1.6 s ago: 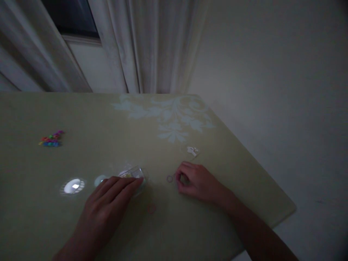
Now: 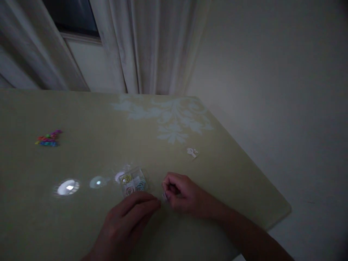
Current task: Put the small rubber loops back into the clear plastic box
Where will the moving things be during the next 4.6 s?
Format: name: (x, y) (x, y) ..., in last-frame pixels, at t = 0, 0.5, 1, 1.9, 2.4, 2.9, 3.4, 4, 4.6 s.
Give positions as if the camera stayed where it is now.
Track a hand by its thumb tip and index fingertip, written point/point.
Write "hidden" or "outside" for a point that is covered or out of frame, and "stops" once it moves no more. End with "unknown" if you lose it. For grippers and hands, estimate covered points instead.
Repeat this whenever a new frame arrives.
small purple rubber loop: (165, 196) (158, 208) (156, 197) (156, 197) (157, 202) (155, 206) (155, 201) (153, 202) (152, 202)
left hand: (149, 208)/(158, 206) (144, 210)/(155, 204) (145, 203)/(153, 195) (150, 200)/(155, 196) (158, 210)/(157, 207) (160, 208)/(156, 212) (158, 206)/(159, 203) (155, 205)/(156, 206) (149, 202)/(157, 195)
right hand: (169, 200)/(170, 197) (155, 206)/(158, 203) (154, 204)/(155, 198) (158, 199)/(160, 195) (159, 206)/(160, 201) (158, 209)/(157, 203) (156, 205)/(157, 199) (166, 189)/(167, 186) (168, 191)/(168, 190)

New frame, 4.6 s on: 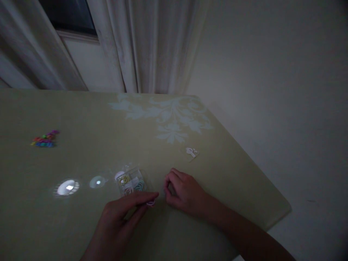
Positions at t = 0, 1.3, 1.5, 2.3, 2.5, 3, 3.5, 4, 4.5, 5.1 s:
small purple rubber loop: (151, 203) (152, 203) (152, 203) (151, 199) (150, 197) (150, 196) (152, 198) (153, 200) (152, 199) (153, 206)
small purple rubber loop: (165, 192) (154, 202) (154, 202) (153, 200) (152, 198) (151, 197) (153, 198) (154, 201) (153, 200) (154, 206)
left hand: (148, 202)/(155, 195) (157, 205)/(157, 211) (158, 204)/(156, 210) (155, 204)/(155, 205) (154, 198)/(155, 206) (157, 197)/(156, 205) (159, 202)/(158, 208) (161, 203)/(159, 209) (161, 205)/(158, 211) (156, 207)/(157, 215)
right hand: (167, 191)/(167, 190) (157, 204)/(157, 201) (155, 211)/(157, 201) (180, 192)/(180, 189) (182, 192)/(181, 190) (163, 202)/(165, 200) (161, 202)/(163, 200) (160, 201)/(162, 199) (160, 205)/(158, 194) (157, 216)/(156, 204)

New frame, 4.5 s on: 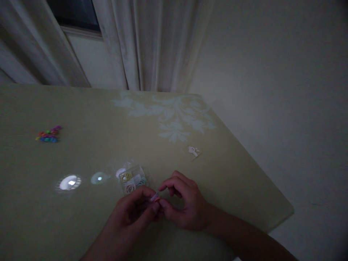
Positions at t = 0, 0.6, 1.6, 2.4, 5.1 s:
clear plastic compartment box: (134, 180) (134, 180) (135, 179) (161, 194) (199, 141)
clear lid with white label: (194, 152) (194, 152) (194, 152) (165, 191) (199, 138)
bunch of pastel rubber loops: (133, 183) (133, 183) (135, 183) (161, 196) hidden
left hand: (164, 203)/(160, 209) (158, 205)/(159, 213) (124, 177)/(139, 174) (151, 202)/(154, 173) (164, 170)/(167, 164)
right hand: (162, 203)/(160, 192) (159, 213)/(158, 202) (173, 174)/(171, 173) (168, 202)/(160, 179) (144, 178)/(140, 176)

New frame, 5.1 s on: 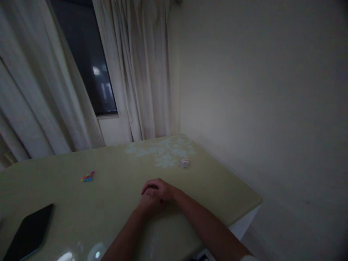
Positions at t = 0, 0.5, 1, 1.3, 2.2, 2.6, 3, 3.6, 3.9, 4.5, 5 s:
clear plastic compartment box: (184, 165) (184, 165) (184, 165) (184, 165) (182, 165) (155, 201) (153, 202) (144, 189) (147, 188) (146, 183) (139, 189)
clear lid with white label: (184, 162) (184, 162) (184, 162) (184, 162) (182, 163) (155, 199) (155, 199) (174, 174) stops
bunch of pastel rubber loops: hidden hidden hidden hidden hidden (155, 202) (153, 203) (145, 191) (148, 189) (154, 192) (155, 191)
left hand: (163, 196)/(164, 190) (164, 199)/(166, 195) (168, 199)/(163, 197) (165, 198)/(163, 198) (154, 175)/(147, 187) (149, 210)/(154, 190) (150, 209)/(151, 190) (144, 194)/(145, 179) (142, 192)/(150, 179) (142, 189)/(145, 175) (139, 191)/(134, 175)
right hand: (146, 193)/(143, 195) (147, 188)/(144, 195) (147, 187)/(144, 195) (147, 185)/(143, 193) (176, 170)/(177, 162) (155, 211)/(147, 198) (156, 213)/(149, 194) (170, 181)/(172, 172) (149, 202)/(152, 185) (147, 207)/(152, 186) (152, 200)/(149, 197)

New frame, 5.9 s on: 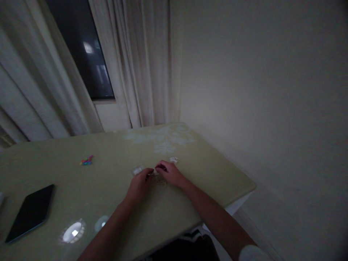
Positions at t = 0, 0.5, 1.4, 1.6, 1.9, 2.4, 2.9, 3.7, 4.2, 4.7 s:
bunch of pastel rubber loops: (157, 173) (158, 174) (156, 175) (156, 176) (156, 177) (156, 176) (155, 180) (163, 188) (157, 188) (161, 188)
left hand: (152, 175)/(155, 173) (153, 188)/(155, 176) (150, 175)/(154, 171) (150, 181)/(151, 176) (153, 182)/(154, 173) (152, 176)/(154, 177) (144, 174)/(148, 174) (156, 191)/(157, 191) (151, 183)/(154, 182) (146, 195)/(152, 185)
right hand: (156, 170)/(154, 170) (158, 178)/(157, 171) (158, 172)/(153, 169) (158, 180)/(156, 170) (157, 181)/(155, 173) (157, 171)/(153, 172) (157, 171)/(152, 164) (164, 194)/(158, 177) (158, 183)/(156, 186) (161, 174)/(156, 171)

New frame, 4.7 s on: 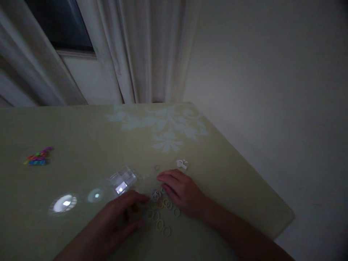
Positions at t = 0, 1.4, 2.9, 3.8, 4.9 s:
bunch of pastel rubber loops: (162, 206) (162, 212) (159, 220) stops
left hand: (139, 218)/(148, 201) (132, 245)/(155, 220) (153, 211)/(156, 208) (140, 197)/(144, 191) (141, 199)/(147, 196)
right hand: (162, 186)/(154, 180) (167, 220)/(158, 202) (157, 210)/(158, 206) (162, 212)/(160, 209) (164, 219)/(163, 212)

